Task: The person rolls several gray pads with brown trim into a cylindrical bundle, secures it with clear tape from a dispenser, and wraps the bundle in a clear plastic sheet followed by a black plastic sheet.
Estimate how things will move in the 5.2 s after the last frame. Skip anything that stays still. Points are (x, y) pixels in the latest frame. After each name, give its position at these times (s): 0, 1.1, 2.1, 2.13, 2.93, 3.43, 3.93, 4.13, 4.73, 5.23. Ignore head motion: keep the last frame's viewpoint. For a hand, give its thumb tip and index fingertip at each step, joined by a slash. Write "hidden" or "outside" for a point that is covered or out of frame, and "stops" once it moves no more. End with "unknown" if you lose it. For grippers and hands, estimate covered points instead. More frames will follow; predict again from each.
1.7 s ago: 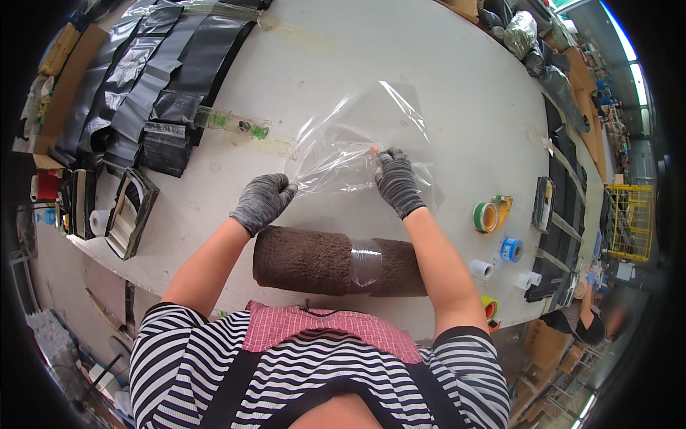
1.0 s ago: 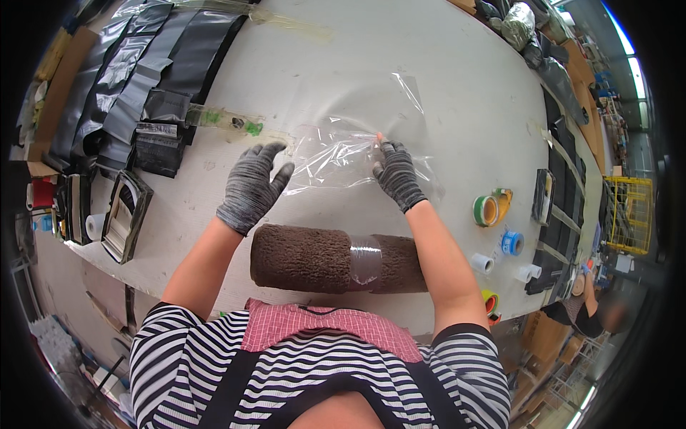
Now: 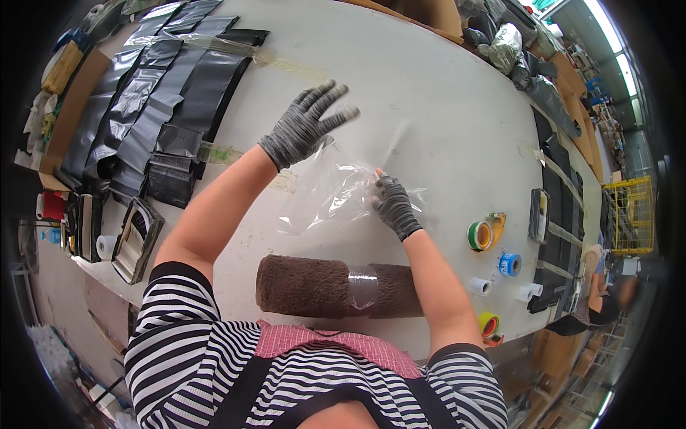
clear plastic sheet: (348, 184) (354, 108) (364, 163) (365, 165) (368, 175) (371, 212) (353, 232) (347, 236) (344, 237) (356, 238)
brown rolled pad bundle: (341, 289) (341, 289) (341, 289) (341, 289) (341, 289) (341, 289) (331, 329) (328, 332) (320, 337) (324, 336)
left hand: (330, 137)/(351, 107) (291, 152)/(298, 154) (281, 210)/(281, 205) (281, 208)/(280, 204) (277, 219)/(277, 215) (254, 251)/(257, 253) (241, 294)/(243, 284) (237, 298)/(238, 291) (240, 310)/(241, 304) (242, 304)/(249, 306)
right hand: (376, 200)/(378, 170) (426, 164)/(409, 166) (422, 228)/(421, 225) (421, 228)/(421, 226) (427, 238)/(425, 239) (413, 285)/(412, 285) (410, 306)/(402, 302) (412, 316)/(399, 305) (408, 306)/(400, 306) (408, 292)/(398, 302)

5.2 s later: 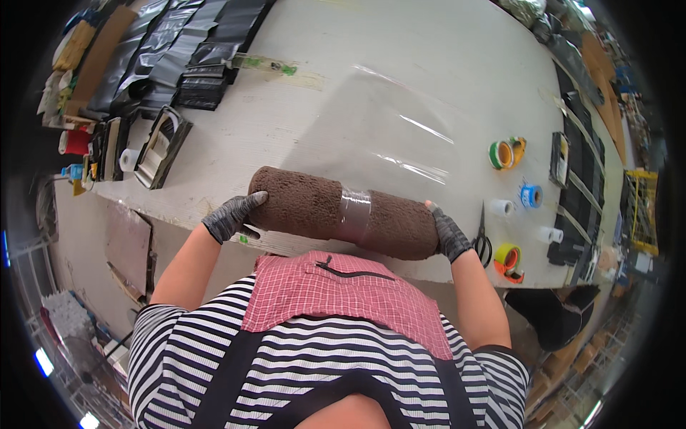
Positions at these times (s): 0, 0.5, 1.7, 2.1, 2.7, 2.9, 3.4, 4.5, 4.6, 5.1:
clear plastic sheet: (381, 139) (381, 139) (382, 126) (387, 129) (384, 125) (379, 125) (381, 125) (355, 183) stops
brown rolled pad bundle: (345, 212) (307, 196) (301, 189) (345, 190) (404, 145) (385, 125) (363, 100) (363, 161) (363, 158) (367, 120)
left hand: (263, 191)/(270, 206) (275, 146)/(268, 160) (324, 206)/(343, 168) (335, 194)/(356, 172) (350, 146)/(366, 138) (341, 103)/(344, 100) (345, 155)/(364, 115) (303, 215)/(319, 165) (300, 214)/(315, 165) (302, 192)/(315, 155)
right hand: (431, 201)/(421, 217) (364, 244)/(382, 191) (379, 217)/(385, 169) (382, 207)/(389, 166) (386, 201)/(395, 161) (390, 182)/(393, 136) (396, 172)/(396, 127) (391, 241)/(396, 186) (395, 245)/(403, 190) (405, 222)/(401, 182)

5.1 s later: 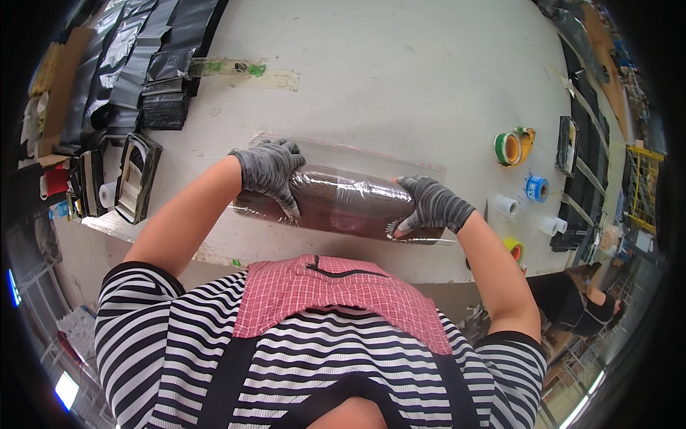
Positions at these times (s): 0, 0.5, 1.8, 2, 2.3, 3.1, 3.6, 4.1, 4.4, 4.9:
clear plastic sheet: (345, 191) (347, 187) (351, 188) (350, 190) (352, 192) (350, 187) (331, 186) (331, 187) (333, 187) (336, 193)
brown rolled pad bundle: (343, 202) (343, 197) (347, 197) (346, 197) (346, 197) (348, 196) (331, 194) stops
thin adhesive backing strip: (354, 147) (334, 143) (472, 18) hidden hidden hidden hidden hidden hidden hidden
left hand: (286, 216)/(298, 166) (312, 221)/(331, 164) (312, 219)/(334, 164) (317, 221)/(333, 165) (315, 220)/(332, 165) (314, 221)/(333, 163) (249, 134)/(238, 132) (252, 127)/(252, 117) (245, 124)/(243, 119) (281, 221)/(293, 165)
right hand: (403, 234)/(397, 185) (389, 186)/(388, 169) (504, 24)/(498, 25) (536, 199)/(536, 193) (433, 315)/(435, 312) (388, 230)/(400, 168) (380, 236)/(380, 176) (382, 236)/(381, 176) (382, 236)/(381, 176) (399, 243)/(400, 180)

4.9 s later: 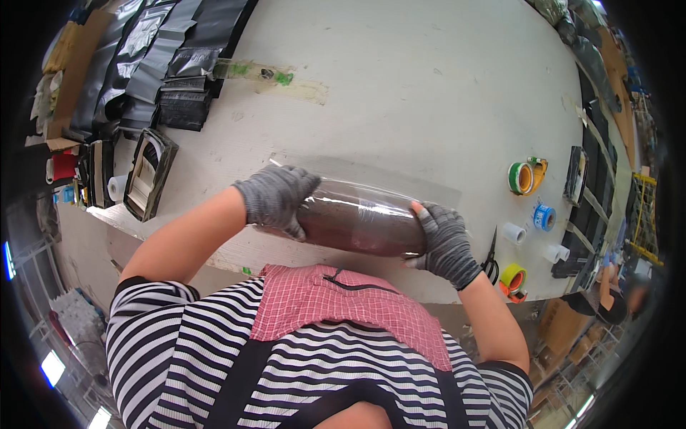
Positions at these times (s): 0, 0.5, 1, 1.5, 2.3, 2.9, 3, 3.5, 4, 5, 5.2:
clear plastic sheet: (354, 212) (357, 209) (369, 138) (383, 146) (424, 157) (414, 161) (423, 168) (455, 195) (436, 209) (446, 219) (431, 260)
brown rolled pad bundle: (352, 218) (357, 209) (369, 138) (383, 146) (424, 157) (414, 161) (423, 168) (455, 195) (436, 209) (446, 219) (431, 260)
black plastic mailer bag: hidden hidden hidden hidden (123, 57) (102, 72) (160, 68) (383, 118) (383, 110) (410, 129) (404, 121)
left hand: (298, 236)/(313, 181) (296, 202)/(291, 163) (235, 127)/(230, 112) (254, 227)/(249, 213) (123, 107)/(107, 104) (107, 37)/(110, 18) (192, 67)/(193, 31) (353, 209)/(370, 173) (339, 204)/(354, 186) (355, 208)/(356, 200) (359, 202)/(360, 195)
right hand: (409, 264)/(417, 204) (428, 239)/(433, 194) (410, 180)/(417, 121) (416, 190)/(428, 127) (411, 210)/(446, 161) (405, 199)/(444, 156) (413, 207)/(459, 167) (433, 225)/(458, 212) (365, 232)/(383, 214) (441, 225)/(481, 198) (419, 282)/(459, 250)

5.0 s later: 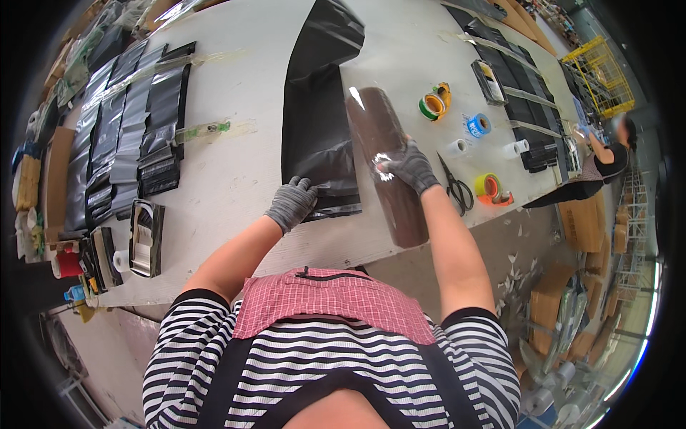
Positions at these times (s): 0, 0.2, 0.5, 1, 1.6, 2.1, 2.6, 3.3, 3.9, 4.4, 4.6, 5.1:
clear plastic sheet: (386, 166) (392, 201) (363, 228) (360, 232) (383, 241) (381, 233) (337, 192) (336, 194) (336, 194) hidden hidden hidden
brown rolled pad bundle: (386, 166) (392, 201) (363, 228) (360, 232) (383, 241) (381, 233) (337, 192) (336, 194) (336, 194) hidden hidden hidden
black plastic mailer bag: (318, 118) (311, 116) (338, 108) (363, 111) (368, 105) (361, 100) (371, 74) (367, 68) (362, 73) (330, 142) (344, 90) (327, 159)
left hand: (312, 196)/(310, 190) (313, 191)/(312, 187) (321, 182)/(323, 178) (322, 167)/(324, 168) (332, 178)/(332, 164) (336, 203)/(338, 202) (320, 162)/(318, 158) (332, 124)/(336, 116) (311, 144)/(314, 146) (315, 247)/(319, 247) (321, 220)/(321, 219) (310, 251)/(311, 232)
right hand: (381, 168)/(402, 135) (390, 218)/(409, 179) (374, 267)/(395, 217) (378, 268)/(383, 217) (380, 242)/(389, 207) (380, 226)/(382, 200) (366, 142)/(373, 138) (362, 155)/(364, 155) (361, 147)/(360, 146) (360, 251)/(356, 248) (365, 195)/(363, 197) (380, 178)/(377, 169)

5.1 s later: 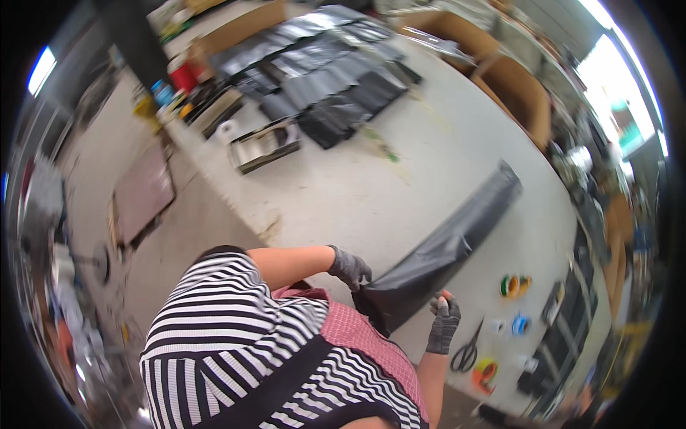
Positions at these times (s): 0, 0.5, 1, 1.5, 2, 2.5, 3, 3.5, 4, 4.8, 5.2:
black plastic mailer bag: (442, 252) (441, 208) (441, 208) (441, 208) (441, 208) (444, 251) (441, 259) (439, 255) (437, 264) (434, 265) (439, 255)
small white label card: hidden hidden (259, 165) (262, 153) (427, 313) (447, 360) (438, 351) (358, 329) hidden hidden hidden
left hand: (353, 291)/(364, 281) (287, 231)/(293, 226) (274, 226)/(281, 221) (272, 226)/(279, 222) (329, 260)/(337, 259) (355, 292)/(360, 290) (347, 287)/(348, 286) (348, 292)/(351, 291) (361, 283)/(358, 286) (359, 281)/(358, 280) (404, 250)/(429, 265)
right hand: (443, 295)/(445, 288) (297, 181)/(299, 174) (242, 167)/(250, 166) (253, 153)/(261, 152) (408, 309)/(406, 310) (369, 307)/(368, 308) (433, 355)/(440, 356) (363, 338)/(362, 338) (359, 316)/(362, 313) (321, 391)/(324, 390) (401, 348)/(410, 340)

